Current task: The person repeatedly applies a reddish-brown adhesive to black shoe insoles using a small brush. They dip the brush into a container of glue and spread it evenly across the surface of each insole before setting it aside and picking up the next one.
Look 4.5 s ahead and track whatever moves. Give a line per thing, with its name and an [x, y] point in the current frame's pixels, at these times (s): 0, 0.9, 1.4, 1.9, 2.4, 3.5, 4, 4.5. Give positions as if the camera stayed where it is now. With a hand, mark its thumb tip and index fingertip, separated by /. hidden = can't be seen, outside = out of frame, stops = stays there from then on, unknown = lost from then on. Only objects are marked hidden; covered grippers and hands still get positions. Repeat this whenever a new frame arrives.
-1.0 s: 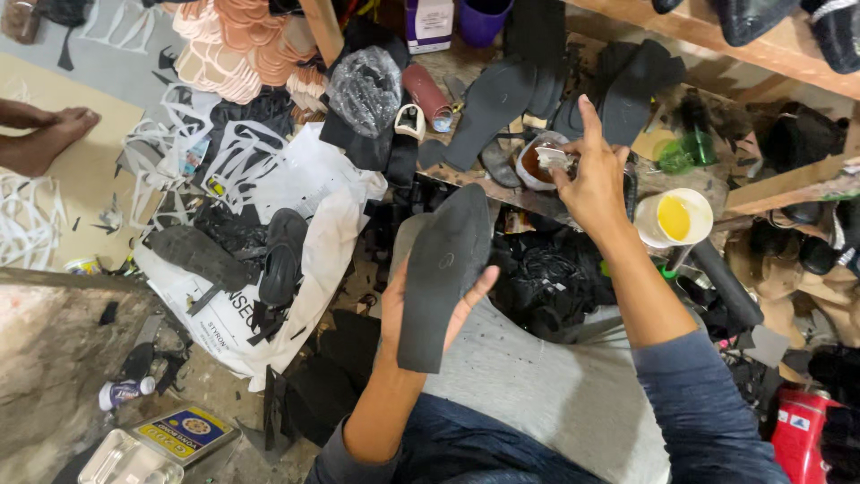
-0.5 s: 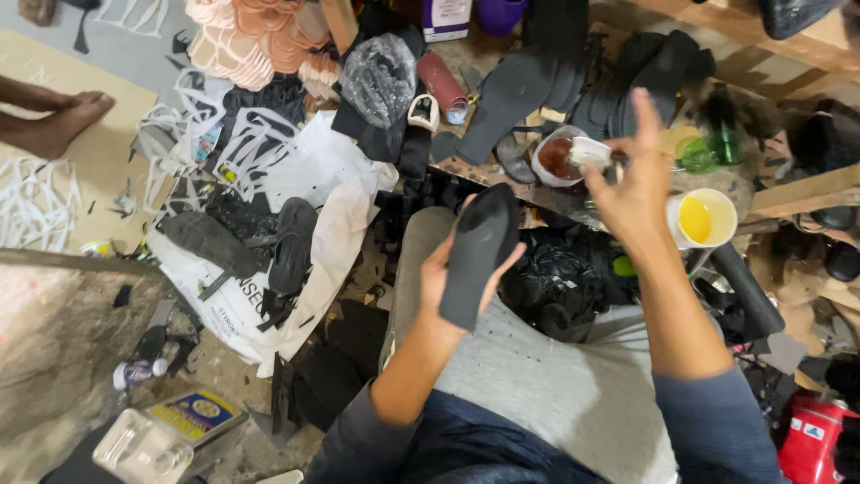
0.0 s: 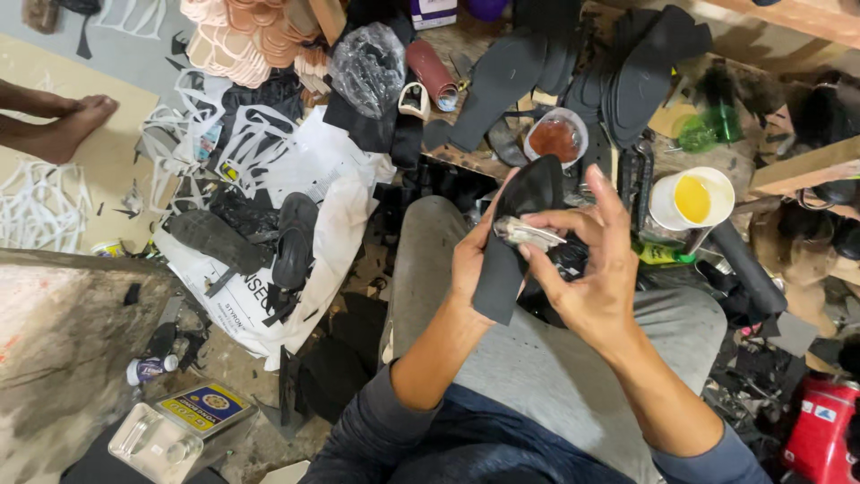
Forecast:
black shoe insole: [519, 237] [517, 221] [516, 231] [520, 213] [519, 203] [526, 269] [529, 258] [539, 283]
small glue brush: [528, 234] [507, 300] [556, 249] [523, 333] [514, 333] [594, 217] [623, 232] [686, 223]
left hand: [502, 217]/[522, 176] [489, 207]/[515, 175] [474, 223]/[507, 177] [475, 206]/[502, 183] [470, 207]/[504, 164] [485, 254]/[516, 217] [479, 246]/[516, 211] [492, 273]/[534, 236]
right hand: [532, 237]/[610, 160] [504, 313]/[548, 257] [550, 261]/[629, 213] [527, 334]/[595, 311] [518, 347]/[572, 338] [569, 240]/[646, 186] [604, 252]/[703, 214] [658, 235]/[792, 186]

